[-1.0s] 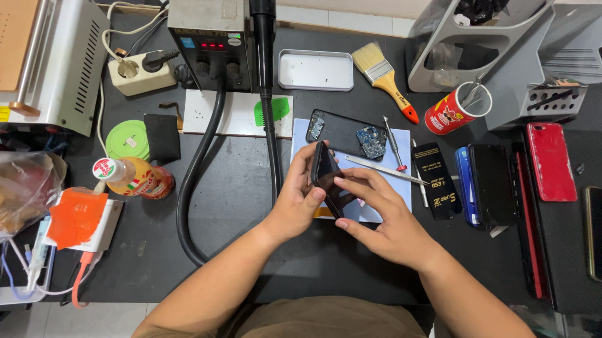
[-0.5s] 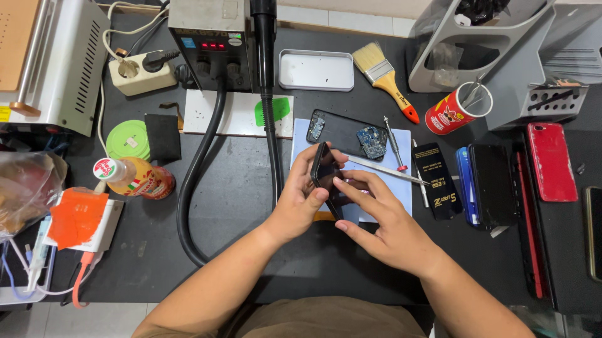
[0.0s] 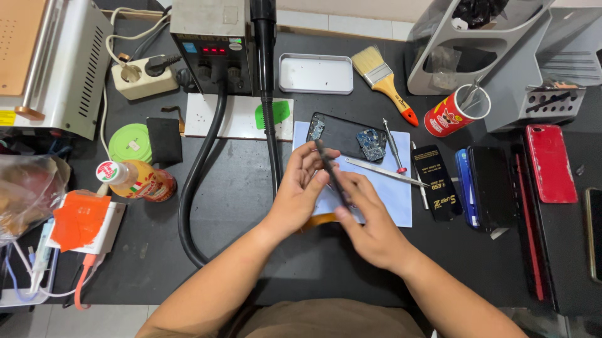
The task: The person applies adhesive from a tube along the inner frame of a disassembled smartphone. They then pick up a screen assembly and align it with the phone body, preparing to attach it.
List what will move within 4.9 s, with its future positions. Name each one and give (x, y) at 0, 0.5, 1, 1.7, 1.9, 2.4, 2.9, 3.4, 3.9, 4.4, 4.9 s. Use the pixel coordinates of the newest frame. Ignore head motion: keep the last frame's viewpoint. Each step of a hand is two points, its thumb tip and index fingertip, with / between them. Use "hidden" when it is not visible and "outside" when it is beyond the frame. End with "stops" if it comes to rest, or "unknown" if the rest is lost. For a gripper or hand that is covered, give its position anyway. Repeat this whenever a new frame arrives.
disassembled smartphone with orange flex cable: (333, 178) (354, 168) (341, 158) (340, 158) (341, 158) (340, 159) (329, 149) (317, 141) (315, 136) (283, 126) (309, 143)
purple and white adhesive tube: hidden hidden hidden hidden hidden hidden (357, 199) (357, 199) (341, 194) (347, 182) (351, 167)
left hand: (324, 173)/(321, 143) (340, 181)/(346, 173) (329, 169)/(335, 164) (328, 169)/(333, 162) (329, 171)/(334, 164) (328, 169)/(335, 162) (317, 161)/(322, 152) (304, 153)/(310, 146) (301, 146)/(308, 140) (271, 139)/(281, 121) (298, 151)/(302, 135)
right hand: (340, 210)/(333, 176) (375, 176)/(354, 163) (365, 190)/(354, 181) (363, 191)/(354, 183) (362, 190)/(354, 186) (360, 190)/(354, 185) (419, 170)/(411, 190) (345, 217)/(360, 175) (331, 203)/(338, 169) (342, 187)/(348, 155) (356, 170)/(359, 139)

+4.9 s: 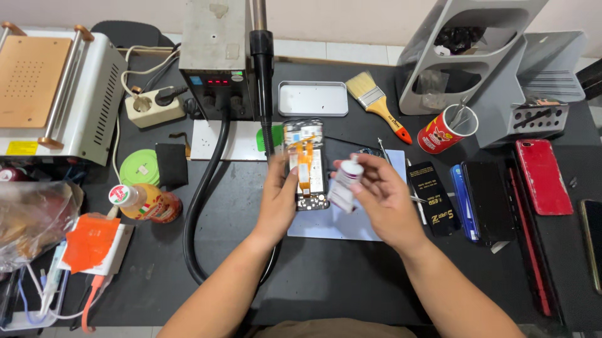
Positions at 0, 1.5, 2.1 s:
disassembled smartphone with orange flex cable: (307, 164) (301, 153) (308, 157)
purple and white adhesive tube: (345, 186) (316, 190) (325, 196)
left hand: (296, 172)/(300, 156) (322, 187)/(319, 177) (337, 202)/(331, 186)
right hand: (351, 189)/(353, 159) (340, 182)/(336, 173) (361, 166)/(366, 157)

